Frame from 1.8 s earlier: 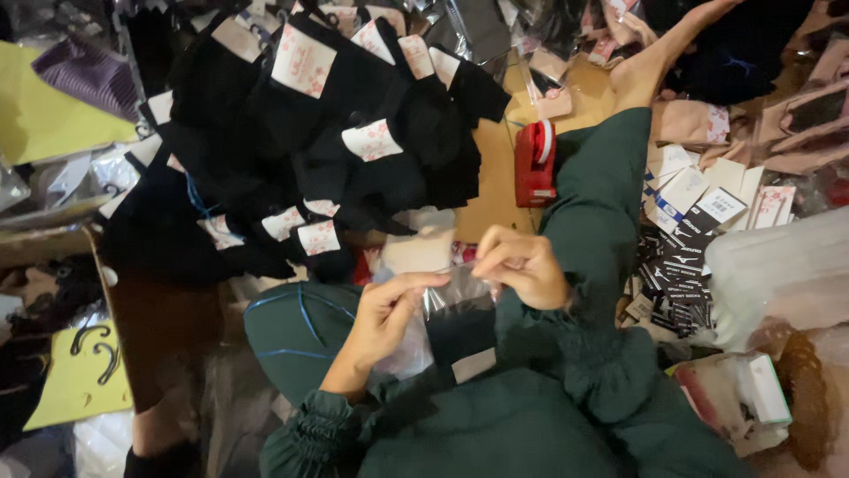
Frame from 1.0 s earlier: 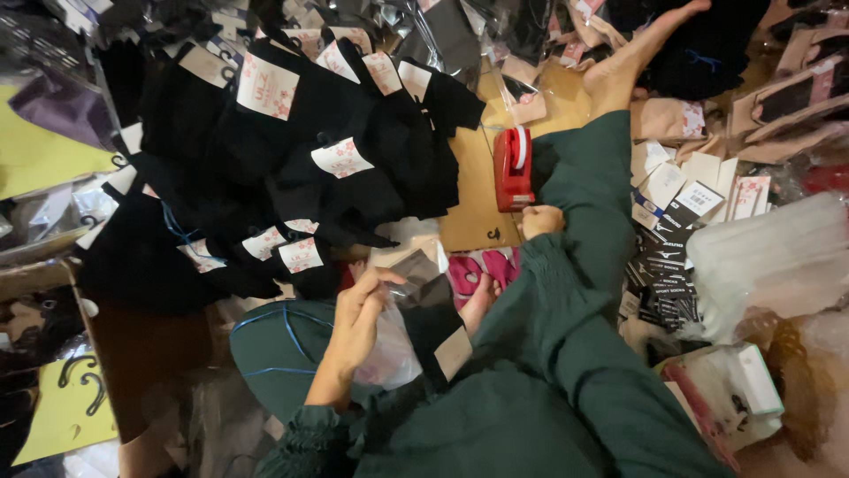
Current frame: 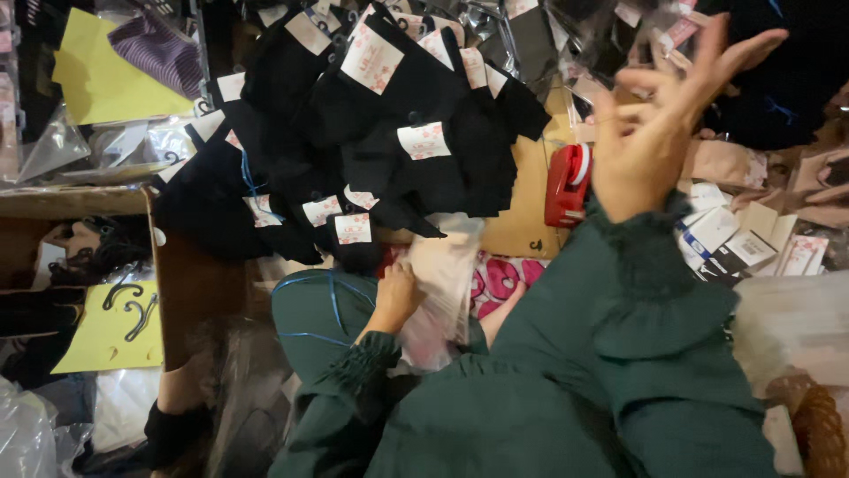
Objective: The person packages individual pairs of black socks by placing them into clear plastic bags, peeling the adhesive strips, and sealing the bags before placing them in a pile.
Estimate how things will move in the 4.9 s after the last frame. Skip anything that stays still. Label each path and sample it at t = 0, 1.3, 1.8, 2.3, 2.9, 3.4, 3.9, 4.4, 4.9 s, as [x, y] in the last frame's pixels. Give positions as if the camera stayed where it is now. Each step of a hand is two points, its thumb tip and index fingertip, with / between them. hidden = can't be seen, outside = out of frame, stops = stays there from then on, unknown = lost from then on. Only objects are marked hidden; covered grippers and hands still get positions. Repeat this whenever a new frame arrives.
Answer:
red tape dispenser: [568, 185] [568, 185] [568, 185] [568, 185] [568, 185] [568, 185] [568, 185] [567, 177] [550, 174]
black sock pair with label: [430, 179] [478, 312] [511, 297] [455, 285] [506, 274] [488, 338] [473, 344] [443, 313] [457, 311]
clear plastic bag: hidden [410, 245] [450, 195] [465, 323] [508, 289] [488, 331] [475, 322] [444, 303] [456, 298]
left hand: [428, 288]/[411, 269] [433, 270]/[427, 245] [464, 318]/[446, 275] [473, 334]/[453, 269] [457, 305]/[509, 307] [496, 338]/[500, 301] [447, 259]/[468, 251] [393, 261]/[409, 259] [397, 265]/[414, 263]
right hand: [600, 102]/[662, 74] [477, 300]/[493, 291] [509, 275]/[505, 272] [481, 352]/[478, 321] [503, 292]/[504, 302] [504, 294]/[514, 256] [506, 251]/[496, 246] [538, 214]/[562, 209] [535, 213]/[540, 214]

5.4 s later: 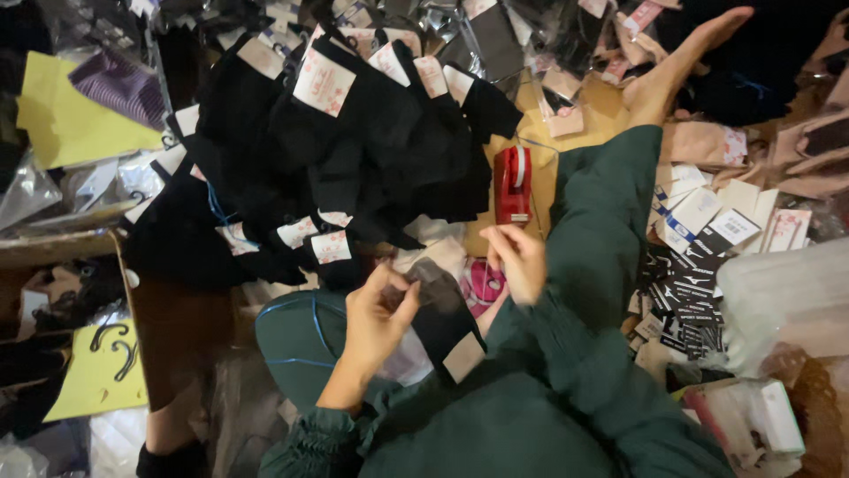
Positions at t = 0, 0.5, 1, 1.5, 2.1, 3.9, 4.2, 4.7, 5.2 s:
black sock pair with label: [444, 329] [480, 174] hidden hidden hidden hidden hidden hidden hidden
clear plastic bag: [440, 320] [467, 174] hidden hidden hidden hidden hidden hidden hidden
black sock pair with label: [308, 127] [308, 127] [308, 127] [443, 183] [484, 315] [418, 321] [436, 330] [416, 328] [437, 367]
clear plastic bag: hidden hidden hidden [425, 285] [352, 264] [433, 362] [437, 351] [413, 352] [435, 388]
left hand: [420, 289]/[407, 292] [434, 287]/[416, 253] [390, 292]/[390, 281] [408, 285]/[407, 287] [353, 260]/[352, 268] [446, 355]/[420, 289] [450, 355]/[439, 301] [381, 293]/[422, 287] [428, 318]/[416, 298]
right hand: [488, 232]/[482, 233] [497, 184]/[515, 161] [360, 114]/[373, 52] [441, 163]/[451, 143] [480, 307]/[489, 289] [462, 348]/[455, 358] [454, 327]/[448, 331] [441, 439]/[439, 438] [437, 320]/[441, 312]

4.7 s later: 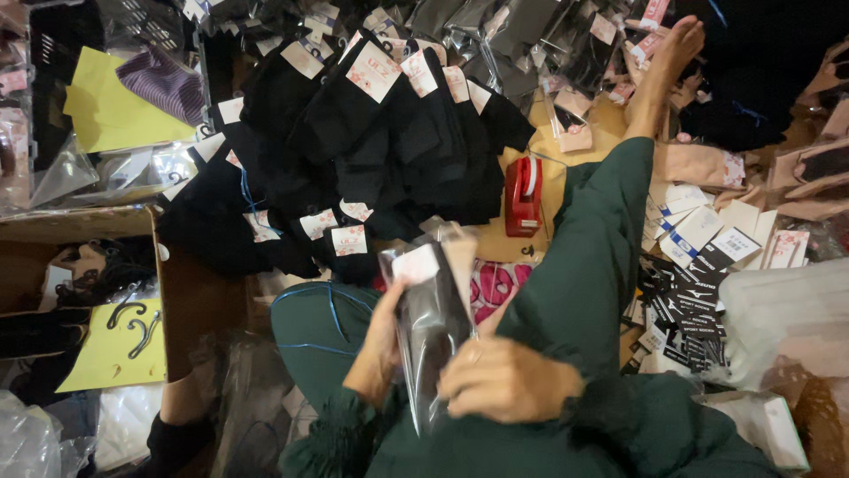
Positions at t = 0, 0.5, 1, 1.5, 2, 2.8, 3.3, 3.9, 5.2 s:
black sock pair with label: [431, 312] [450, 348] [472, 303] [473, 355] [465, 337] [458, 327] [470, 319] hidden hidden
clear plastic bag: [428, 332] [449, 365] [466, 323] [469, 344] [460, 325] [454, 312] [464, 303] hidden hidden
black sock pair with label: [434, 122] [434, 122] [434, 122] [434, 122] [434, 122] [434, 122] [434, 122] [434, 122] [456, 301]
left hand: [398, 280]/[437, 279] [445, 301]/[434, 281] [470, 337]/[458, 320] [438, 316]/[441, 272] [399, 270]/[415, 269] [399, 281]/[418, 282] [419, 284]/[430, 262] [401, 300]/[403, 281] [439, 262]/[421, 231]
right hand: [458, 403]/[454, 406] [455, 298]/[458, 291] [506, 252]/[503, 240] [486, 281]/[474, 281] [476, 244]/[469, 241] [500, 236]/[497, 239] [466, 275]/[465, 244] [457, 117]/[465, 103] [458, 281]/[470, 263]

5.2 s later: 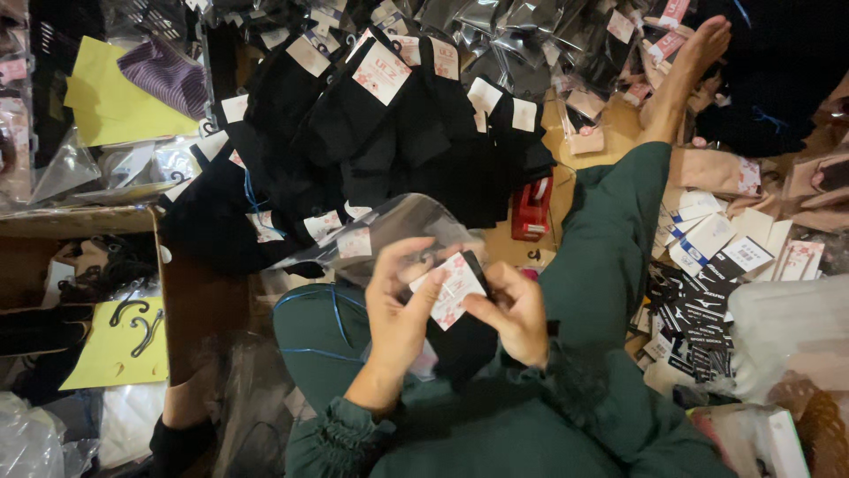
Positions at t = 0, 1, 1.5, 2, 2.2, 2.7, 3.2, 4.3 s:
black sock pair with label: [460, 323] [431, 303] [470, 278] [476, 390] [490, 344] [479, 332] [464, 320] hidden
clear plastic bag: [385, 239] [441, 341] [472, 296] [471, 371] [482, 331] [472, 322] [456, 315] hidden
left hand: [444, 279]/[426, 246] [442, 332]/[404, 241] [446, 347]/[498, 341] [450, 315]/[469, 290] [471, 323]/[473, 301] [442, 286]/[452, 281] [424, 287]/[431, 279] [436, 286]/[417, 270]
right hand: [463, 298]/[475, 278] [467, 322]/[454, 337] [470, 295]/[470, 306] [514, 399]/[502, 395] [469, 299]/[484, 246] [481, 257]/[473, 261] [533, 229]/[535, 229] [569, 116]/[617, 77]

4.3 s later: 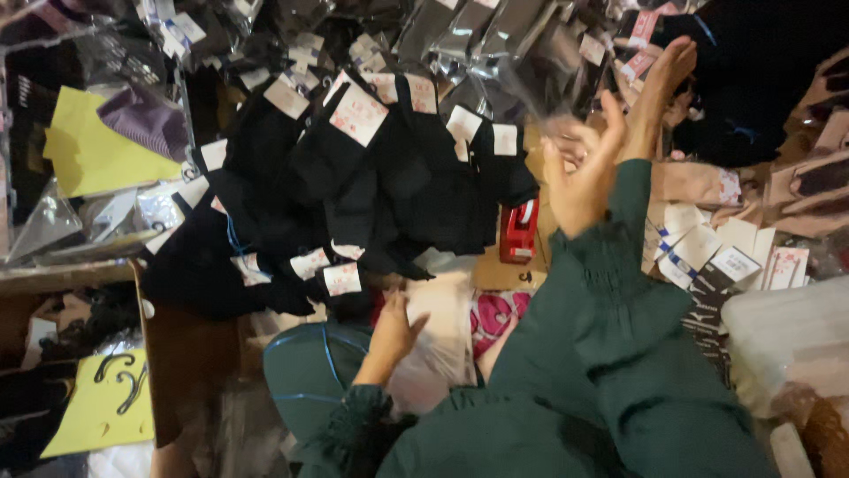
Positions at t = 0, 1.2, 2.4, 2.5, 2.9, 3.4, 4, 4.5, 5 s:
black sock pair with label: [505, 173] [463, 214] [457, 394] [451, 392] [457, 379] [470, 362] [448, 384] [463, 380] [469, 373]
clear plastic bag: hidden [435, 338] [351, 312] [350, 309] [365, 289] [369, 297] [382, 299] [364, 297] [424, 301]
left hand: [429, 315]/[409, 299] [414, 340]/[425, 350] [351, 317]/[371, 323] [377, 326]/[388, 327] [378, 314]/[406, 309] [380, 334]/[407, 310] [357, 326]/[380, 294] [437, 341]/[432, 313] [472, 384]/[468, 357]
right hand: [546, 146]/[590, 108] [455, 196]/[482, 170] [449, 361]/[468, 365] [447, 359]/[465, 362] [454, 351]/[458, 341] [468, 342]/[465, 320] [457, 356]/[459, 338] [456, 342]/[461, 320] [469, 347]/[461, 304]

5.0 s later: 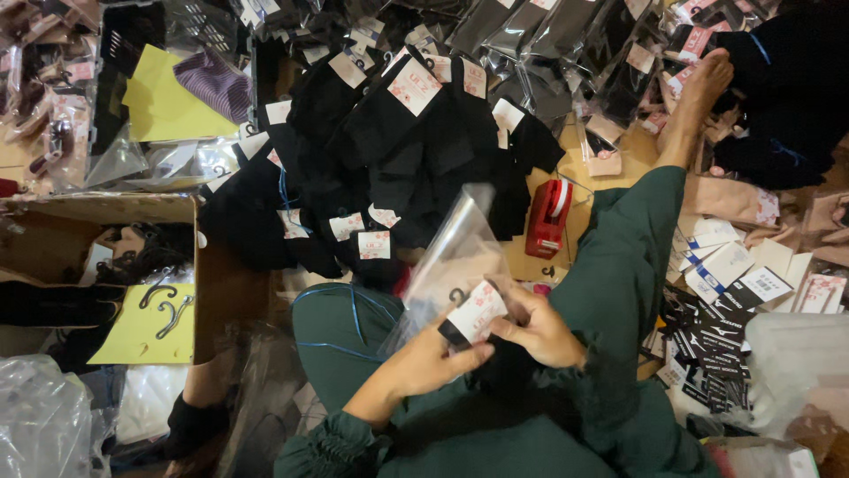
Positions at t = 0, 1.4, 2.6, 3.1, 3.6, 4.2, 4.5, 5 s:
black sock pair with label: [488, 332] [482, 289] [466, 337] [469, 332] [480, 342] hidden hidden hidden
clear plastic bag: [451, 266] [474, 310] [463, 327] [465, 322] [475, 326] hidden hidden hidden
black sock pair with label: [386, 122] [386, 122] [386, 122] [386, 122] [386, 122] [386, 122] [397, 120] [476, 135]
left hand: [489, 345]/[487, 322] [438, 292]/[485, 292] [414, 286]/[430, 283] [416, 280]/[431, 278] [444, 291]/[461, 282] [433, 318]/[420, 299] [435, 313]/[422, 298] [429, 291]/[419, 280]
right hand: [489, 315]/[486, 276] [478, 367]/[484, 364] [548, 236]/[556, 230] [530, 256]/[529, 259] [473, 286]/[487, 258] [480, 143]/[491, 123] [409, 113]/[450, 90] [486, 115]/[516, 93]

